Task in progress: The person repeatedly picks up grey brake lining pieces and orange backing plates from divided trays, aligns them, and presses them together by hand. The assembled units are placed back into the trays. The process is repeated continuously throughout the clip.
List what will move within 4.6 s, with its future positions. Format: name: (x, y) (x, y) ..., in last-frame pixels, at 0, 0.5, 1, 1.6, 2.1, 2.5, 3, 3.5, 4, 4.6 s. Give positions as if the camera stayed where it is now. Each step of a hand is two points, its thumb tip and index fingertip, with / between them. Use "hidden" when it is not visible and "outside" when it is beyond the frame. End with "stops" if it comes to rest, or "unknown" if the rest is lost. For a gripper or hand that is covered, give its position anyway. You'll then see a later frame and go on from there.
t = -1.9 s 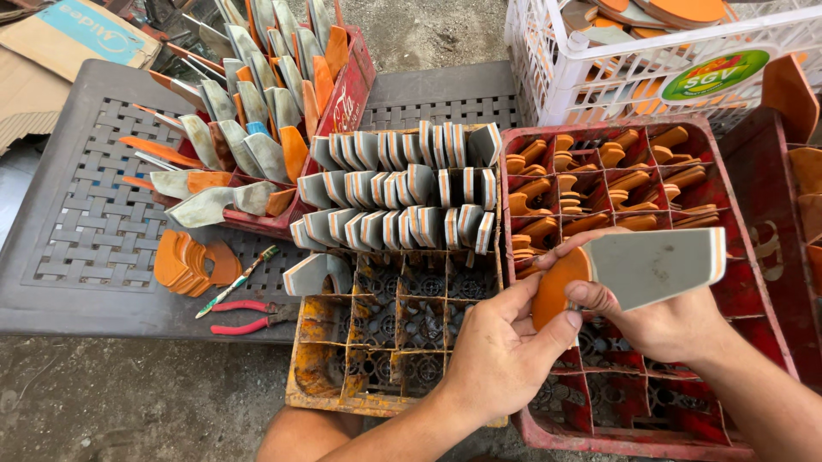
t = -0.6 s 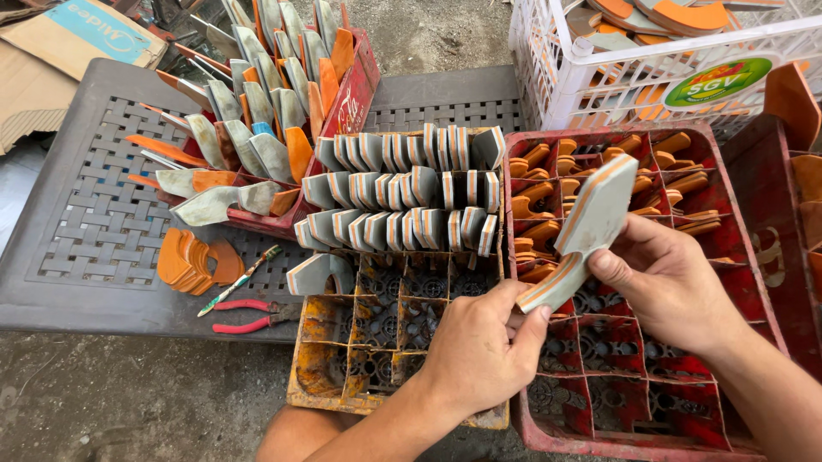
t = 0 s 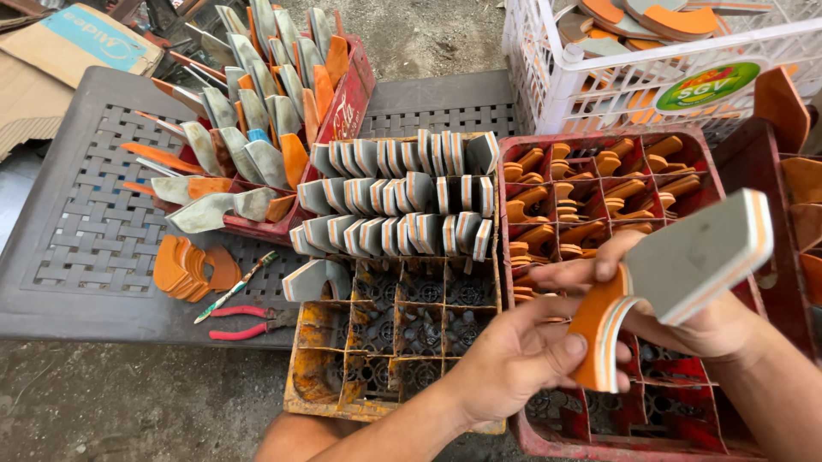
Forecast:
grey layered blade-shaped piece with orange grip: (661, 276) (636, 262) (626, 255) (587, 251) (564, 276) (536, 265) (540, 265) (531, 266) (526, 262) (511, 257)
curved orange backing plate: hidden hidden hidden hidden hidden hidden (635, 245) (603, 240) (591, 246) (661, 239)
left hand: (574, 335)/(597, 322) (573, 333)/(575, 321) (569, 327)/(573, 318) (565, 314)/(575, 331) (569, 329)/(576, 321) (544, 297)/(553, 291) (542, 290)/(556, 302) (541, 289)/(559, 282) (535, 289)/(546, 281) (525, 283)/(534, 273)
right hand: (626, 295)/(589, 266) (608, 295)/(563, 255) (599, 281)/(561, 253) (558, 278)/(546, 274) (537, 301)/(537, 284) (692, 226)/(702, 217) (649, 238)/(648, 228) (665, 203)/(673, 205) (593, 261)/(590, 239) (689, 238)/(654, 199)

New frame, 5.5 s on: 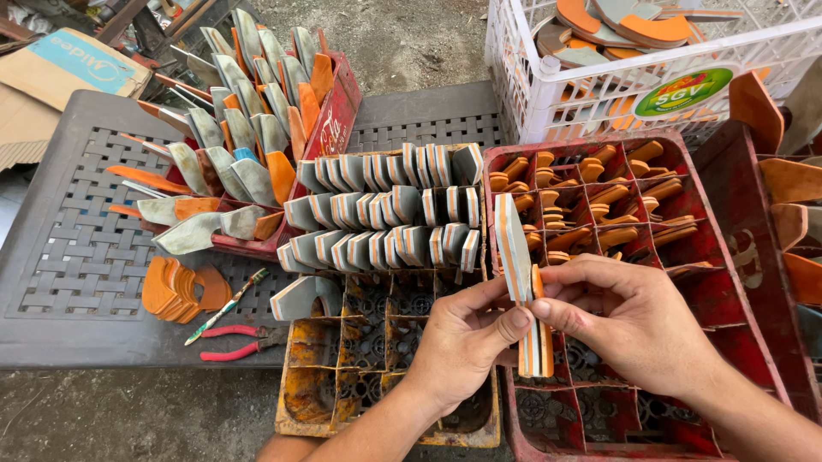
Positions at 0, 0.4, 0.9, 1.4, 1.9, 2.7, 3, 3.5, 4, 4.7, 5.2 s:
grey layered blade-shaped piece with orange grip: (518, 276) (517, 278) (510, 269) (495, 257) (488, 255) (538, 237) (546, 237) (561, 243) (579, 253) (585, 257) (584, 291)
curved orange backing plate: (543, 321) (540, 322) (536, 314) (526, 301) (525, 296) (535, 299) (536, 305) (546, 314) (550, 315) (551, 309) hidden
left hand: (524, 309)/(536, 280) (527, 313)/(538, 287) (527, 315)/(536, 274) (519, 305)/(527, 275) (514, 304)/(523, 272) (548, 358)/(524, 293) (546, 359)/(528, 281) (553, 375)/(532, 300) (559, 375)/(506, 302) (551, 331)/(515, 338) (563, 348)/(563, 329)
right hand: (546, 307)/(539, 281) (545, 308)/(537, 285) (547, 341)/(534, 259) (534, 368)/(525, 266) (533, 365)/(533, 279) (559, 291)/(566, 268) (563, 291)/(566, 275) (591, 287)/(564, 251) (578, 285)/(559, 258) (558, 296)/(544, 244) (539, 312)/(524, 267)

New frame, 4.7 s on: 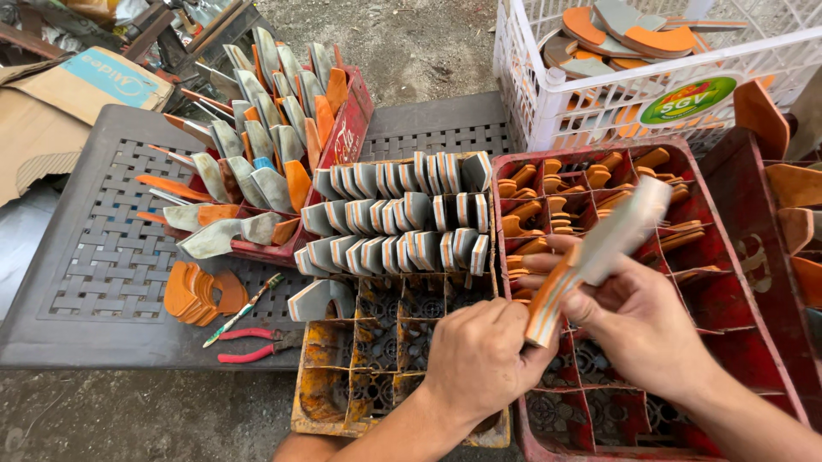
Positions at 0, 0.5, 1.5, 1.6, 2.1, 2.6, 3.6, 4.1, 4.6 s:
grey layered blade-shaped piece with orange grip: (593, 257) (593, 290) (573, 288) (567, 284) (552, 295) (546, 287) (695, 129) (654, 18) (654, 18)
curved orange backing plate: (560, 308) hidden hidden hidden (557, 322) (555, 323) (684, 183) (668, 31) (668, 31)
grey layered blade-shaped piece: (320, 299) (320, 299) (320, 299) (320, 299) (320, 299) (320, 299) (320, 299) (320, 299) (312, 317)
left hand: (560, 329)/(525, 335) (573, 346)/(572, 328) (570, 348)/(579, 316) (572, 350)/(582, 324) (564, 352)/(575, 335) (566, 350)/(579, 341) (570, 361)/(563, 363) (572, 361)/(559, 376) (372, 306)/(363, 294)
right hand: (567, 294)/(553, 244) (549, 309)/(533, 266) (541, 310)/(538, 309) (545, 317)/(550, 327) (550, 315)/(536, 299) (545, 302)/(529, 287) (716, 133)/(707, 137) outside (668, 243)/(676, 233)

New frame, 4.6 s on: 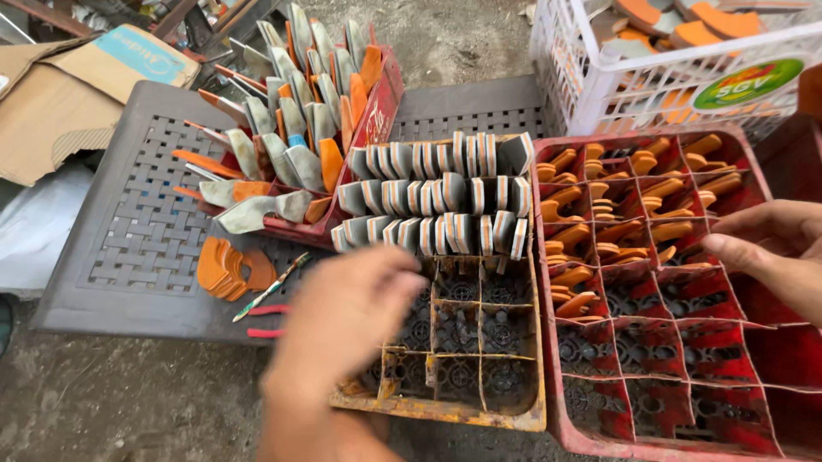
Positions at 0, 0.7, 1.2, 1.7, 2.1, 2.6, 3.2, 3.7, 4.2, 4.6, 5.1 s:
grey layered blade-shaped piece: (351, 298) (344, 329) (607, 310) (586, 296) (586, 295) (578, 288) (566, 298) (658, 279) (652, 286) (643, 284) (637, 284)
curved brown-faced backing plate: hidden hidden hidden hidden hidden (696, 227) (585, 297) (544, 300) (576, 300) stops
left hand: (413, 292)/(402, 279) (352, 339)/(346, 340) (607, 350)/(584, 280) (589, 328)/(588, 316) (590, 325)/(590, 318) (583, 316)/(588, 318) (584, 325)/(589, 302) (574, 336)/(532, 307) (592, 331)/(562, 277) (594, 332)/(564, 283) (595, 331)/(575, 285)
right hand: (716, 245)/(724, 234) (675, 287)/(677, 234) (613, 330)/(597, 273) (746, 216)/(740, 198) (684, 263)/(657, 239) (723, 201)/(713, 190) (610, 287)/(577, 279) (623, 298)/(594, 260) (602, 306)/(589, 277) (595, 311)/(583, 282) (592, 312)/(582, 282)

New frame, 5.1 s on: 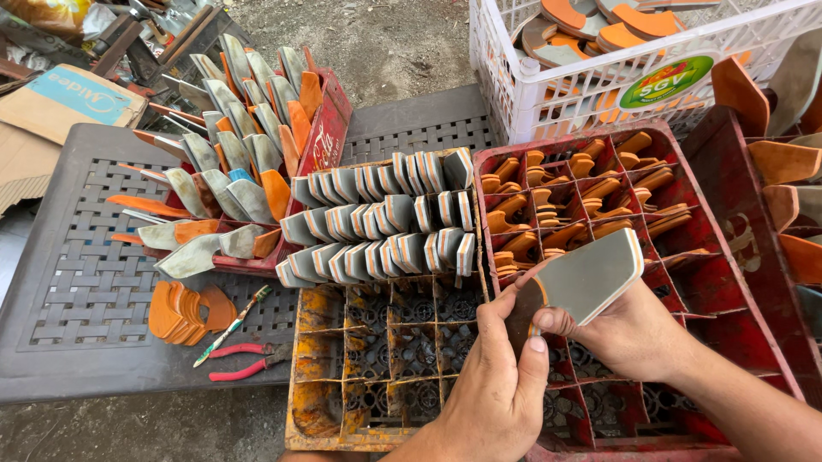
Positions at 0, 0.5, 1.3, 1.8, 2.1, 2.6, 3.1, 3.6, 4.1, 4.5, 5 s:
grey layered blade-shaped piece: (578, 285) (586, 273) (587, 272) (615, 267) (590, 248) (525, 252) (475, 251) (471, 258) (505, 255) (586, 257) (585, 260)
curved brown-faced backing plate: (524, 312) (535, 302) (537, 303) (556, 326) (546, 304) (536, 304) (511, 291) (508, 299) (527, 314) (552, 321) (549, 325)
left hand: (539, 339)/(519, 294) (544, 336)/(546, 303) (547, 340)/(552, 302) (549, 351)/(552, 333) (549, 334)/(541, 326) (526, 344)/(539, 287) (520, 331)/(506, 272) (526, 332)/(509, 285) (531, 355)/(536, 292) (549, 331)/(558, 317) (535, 332)/(567, 328)
right hand: (536, 319)/(527, 289) (548, 299)/(542, 274) (550, 302)/(536, 285) (585, 306)/(543, 268) (569, 280)/(546, 277) (551, 296)/(538, 263) (538, 339)/(529, 274) (552, 337)/(524, 279) (566, 323)/(566, 256) (562, 286)/(545, 270) (574, 303)/(546, 270)

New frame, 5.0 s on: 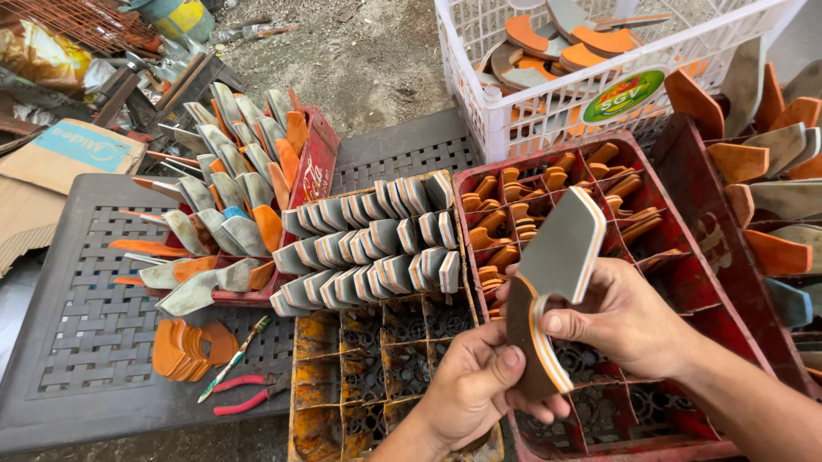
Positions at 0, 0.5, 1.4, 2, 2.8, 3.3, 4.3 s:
grey layered blade-shaped piece: (555, 272) (531, 290) (518, 308) (495, 316) (506, 296) (509, 299) (486, 297)
curved orange backing plate: hidden hidden hidden hidden hidden (596, 248) (524, 339)
left hand: (513, 345)/(545, 339) (536, 349)/(556, 342) (526, 352)/(548, 359) (527, 363)/(510, 372) (512, 316)/(511, 303) (513, 317)/(513, 306) (498, 325)/(501, 307)
right hand: (546, 315)/(520, 284) (523, 321)/(511, 300) (531, 313)/(516, 313) (510, 327)/(503, 324) (642, 274)/(602, 257) (624, 241)/(602, 227) (517, 330)/(509, 299)

